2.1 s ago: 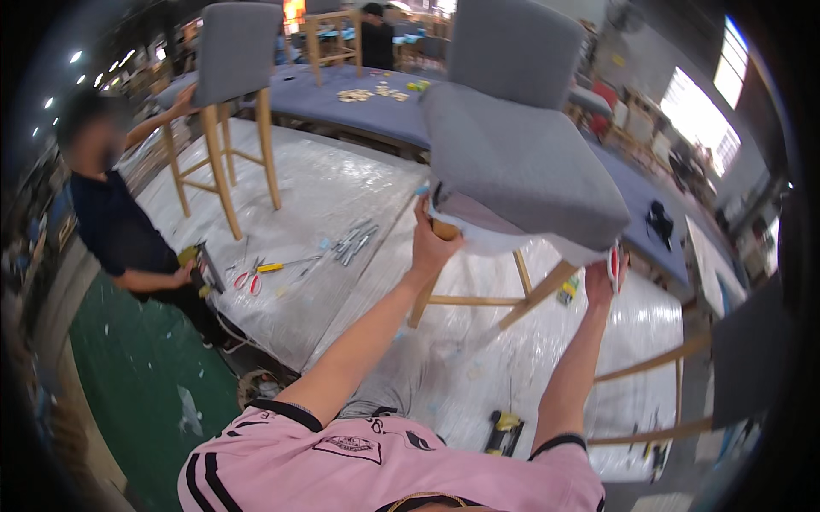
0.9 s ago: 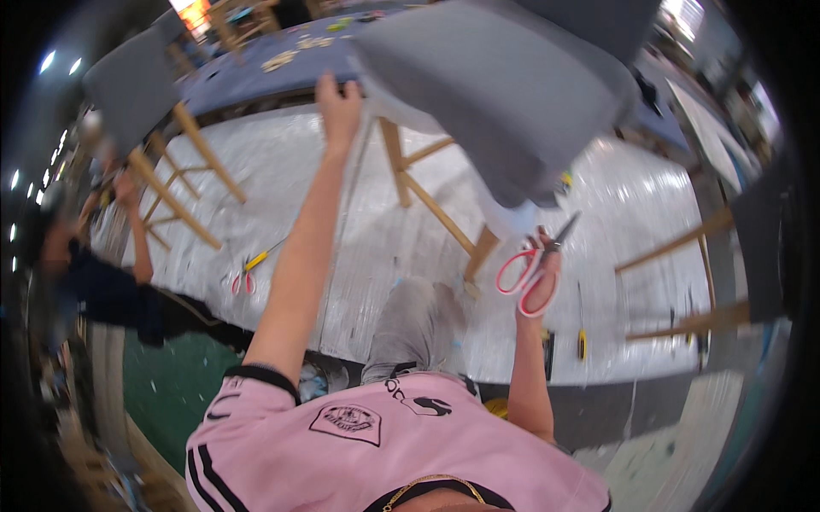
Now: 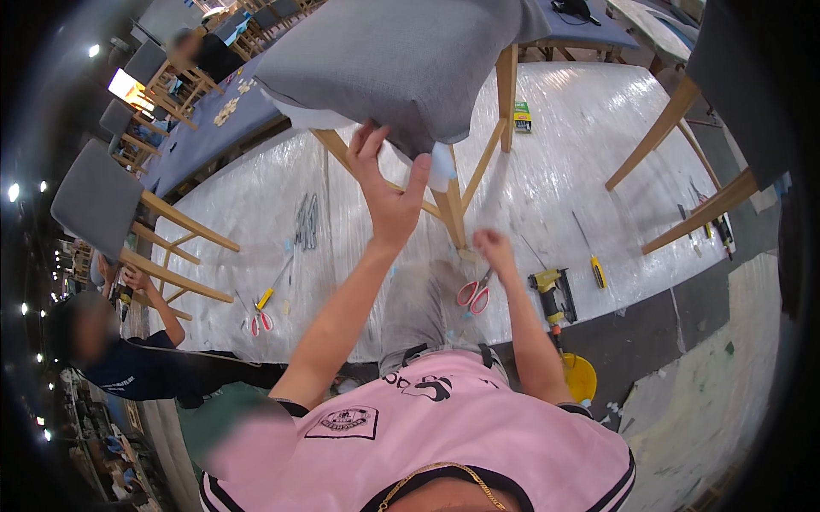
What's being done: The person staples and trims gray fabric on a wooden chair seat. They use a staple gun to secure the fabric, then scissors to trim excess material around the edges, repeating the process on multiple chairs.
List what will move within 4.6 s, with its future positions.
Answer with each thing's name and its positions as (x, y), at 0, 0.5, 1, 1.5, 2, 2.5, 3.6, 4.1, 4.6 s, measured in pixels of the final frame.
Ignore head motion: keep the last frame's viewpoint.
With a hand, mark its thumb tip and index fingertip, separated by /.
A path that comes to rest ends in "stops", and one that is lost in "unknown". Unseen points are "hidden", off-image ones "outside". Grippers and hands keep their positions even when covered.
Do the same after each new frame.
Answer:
left hand: (426, 159)/(377, 127) (419, 141)/(426, 172) (414, 149)/(416, 159) (418, 159)/(421, 167) (426, 162)/(409, 158) (436, 173)/(418, 159) (458, 139)/(419, 120) (425, 142)/(410, 128) (361, 243)/(358, 200)
right hand: (477, 234)/(476, 237) (453, 131)/(452, 169) (460, 127)/(452, 169) (454, 136)/(446, 171) (437, 156)/(454, 154) (443, 150)/(472, 151) (441, 195)/(448, 203) (532, 288)/(526, 287) (519, 253)/(516, 240)

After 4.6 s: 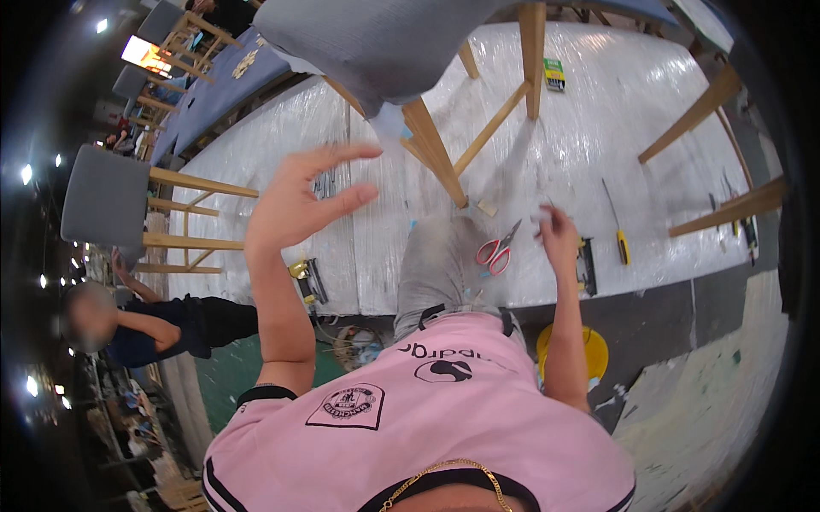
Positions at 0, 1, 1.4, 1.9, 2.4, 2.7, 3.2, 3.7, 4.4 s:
long yellow-handled screwdriver: (619, 230) (619, 230) (619, 230) (618, 229) (596, 220) (582, 200) (513, 117) (486, 92) (474, 88)
left hand: (373, 196)/(372, 149) (401, 93)/(393, 85) (402, 83)/(388, 74) (406, 83)/(391, 76) (408, 95)/(394, 88) (409, 89)/(394, 85) (411, 90)/(394, 87) (413, 105)/(401, 96) (415, 112)/(404, 106)
right hand: (542, 219)/(540, 205) (442, 116)/(454, 122) (508, 233)/(510, 238) (617, 249)/(626, 247) (586, 243)/(583, 237) (514, 187)/(501, 181) (483, 146)/(477, 136) (460, 125)/(457, 115) (441, 121)/(437, 111)

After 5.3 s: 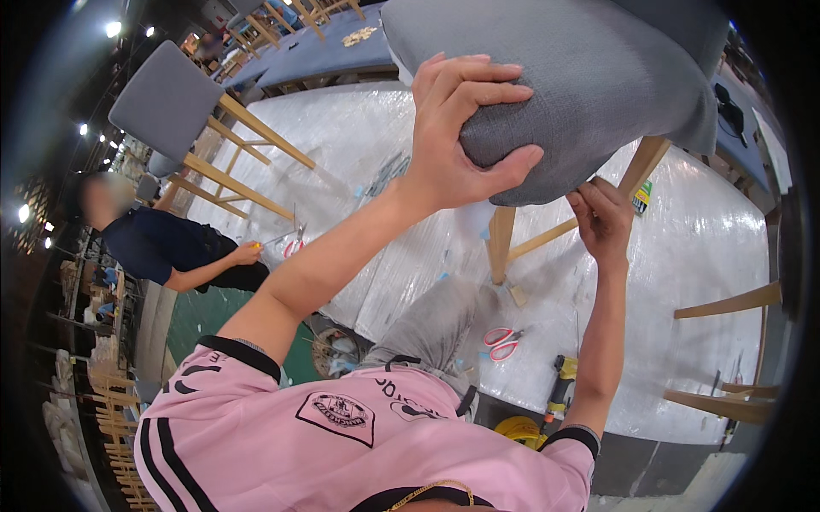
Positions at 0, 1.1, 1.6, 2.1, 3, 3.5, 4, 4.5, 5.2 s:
long yellow-handled screwdriver: (587, 187) hidden hidden hidden hidden hidden hidden (545, 303) (535, 325)
left hand: (526, 153)/(518, 98) (521, 140)/(514, 86) (518, 140)/(513, 85) (517, 141)/(508, 84) (523, 138)/(514, 83) (517, 136)/(508, 82) (519, 134)/(510, 80) (564, 139)/(580, 71) (451, 151)/(461, 187)
right hand: (565, 193)/(570, 185) (558, 194)/(566, 189) (567, 199)/(572, 192) (537, 205)/(542, 198) (562, 188)/(575, 185) (570, 178)/(577, 171) (574, 178)/(582, 170) (543, 304)/(539, 308) (544, 171)/(501, 209)

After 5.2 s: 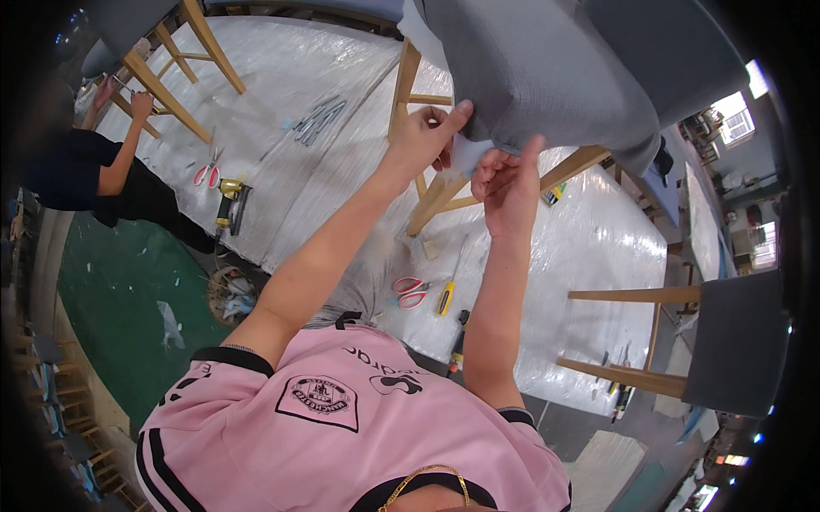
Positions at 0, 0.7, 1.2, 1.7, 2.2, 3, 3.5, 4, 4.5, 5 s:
left hand: (469, 106)/(454, 137) (467, 142)/(455, 167) (452, 108)/(437, 86) (521, 157)/(478, 93) (525, 153)/(508, 104) (520, 156)/(504, 92) (526, 161)/(500, 101) (594, 230)/(574, 178) (595, 247)/(577, 197) (528, 242)/(534, 210)
right hand: (534, 146)/(489, 164) (500, 171)/(466, 197) (500, 168)/(471, 191) (494, 166)/(472, 189) (586, 71)/(589, 58) (497, 69)/(505, 37) (597, 190)/(605, 172) (484, 298)/(494, 293) (448, 288)/(457, 288) (438, 296)/(453, 294)

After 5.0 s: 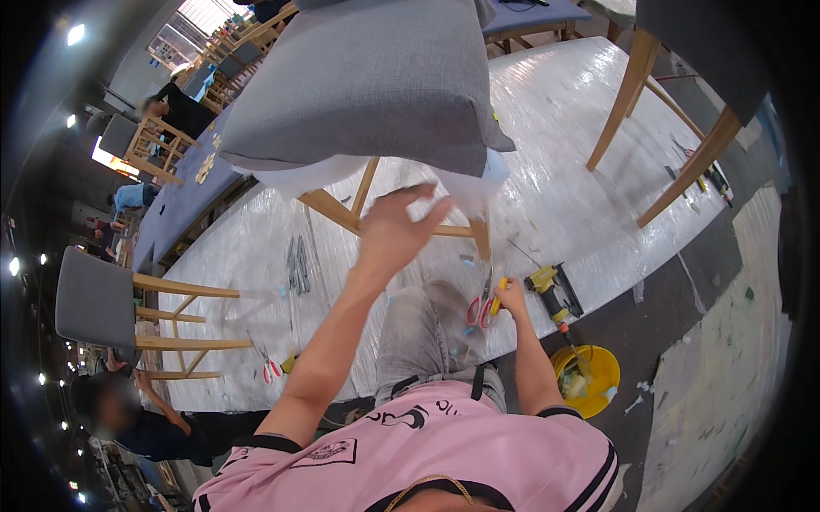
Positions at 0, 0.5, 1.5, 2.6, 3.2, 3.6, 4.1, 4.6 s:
long yellow-handled screwdriver: (502, 283) (497, 280) (468, 252) (428, 219) (430, 238) (484, 187) (498, 192) (444, 237)
left hand: (445, 211)/(424, 183) (436, 174)/(438, 153) (445, 171)/(441, 162) (454, 119)/(431, 81) (465, 116)/(443, 57) (444, 154)/(426, 122) (422, 161)/(411, 151) (430, 159)/(415, 149)
right hand: (496, 291)/(505, 275) (500, 274)/(484, 285) (472, 255)/(454, 270) (420, 215)/(414, 215) (426, 237)/(425, 240) (459, 171)/(443, 183) (473, 182)/(465, 194) (441, 242)/(433, 259)

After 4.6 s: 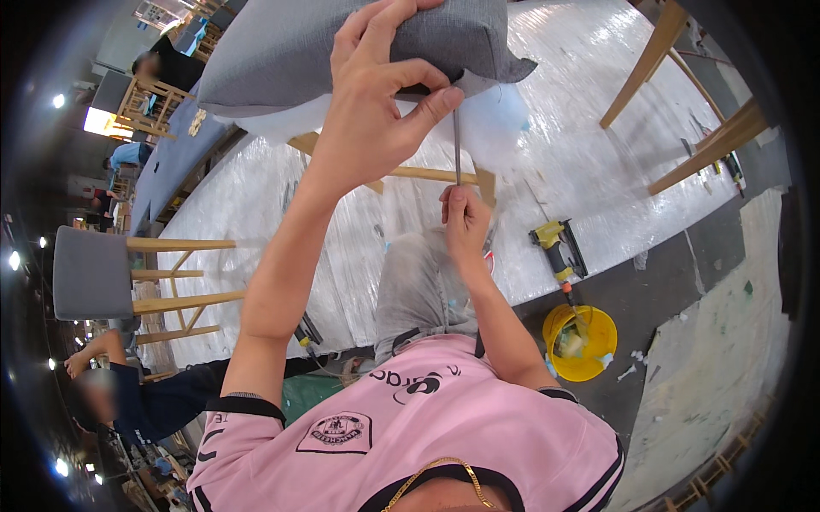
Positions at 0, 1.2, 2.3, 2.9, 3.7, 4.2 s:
long yellow-handled screwdriver: (459, 183) (426, 149) hidden hidden hidden (456, 225)
left hand: (453, 94)/(436, 81) (453, 113)/(439, 105) (459, 122)/(441, 112) (460, 120)/(441, 111) unknown
right hand: (454, 187)/(443, 205) (427, 146)/(415, 160) (396, 152)/(392, 155) (428, 139)/(423, 144) (434, 134)/(428, 142) (452, 224)/(450, 240)

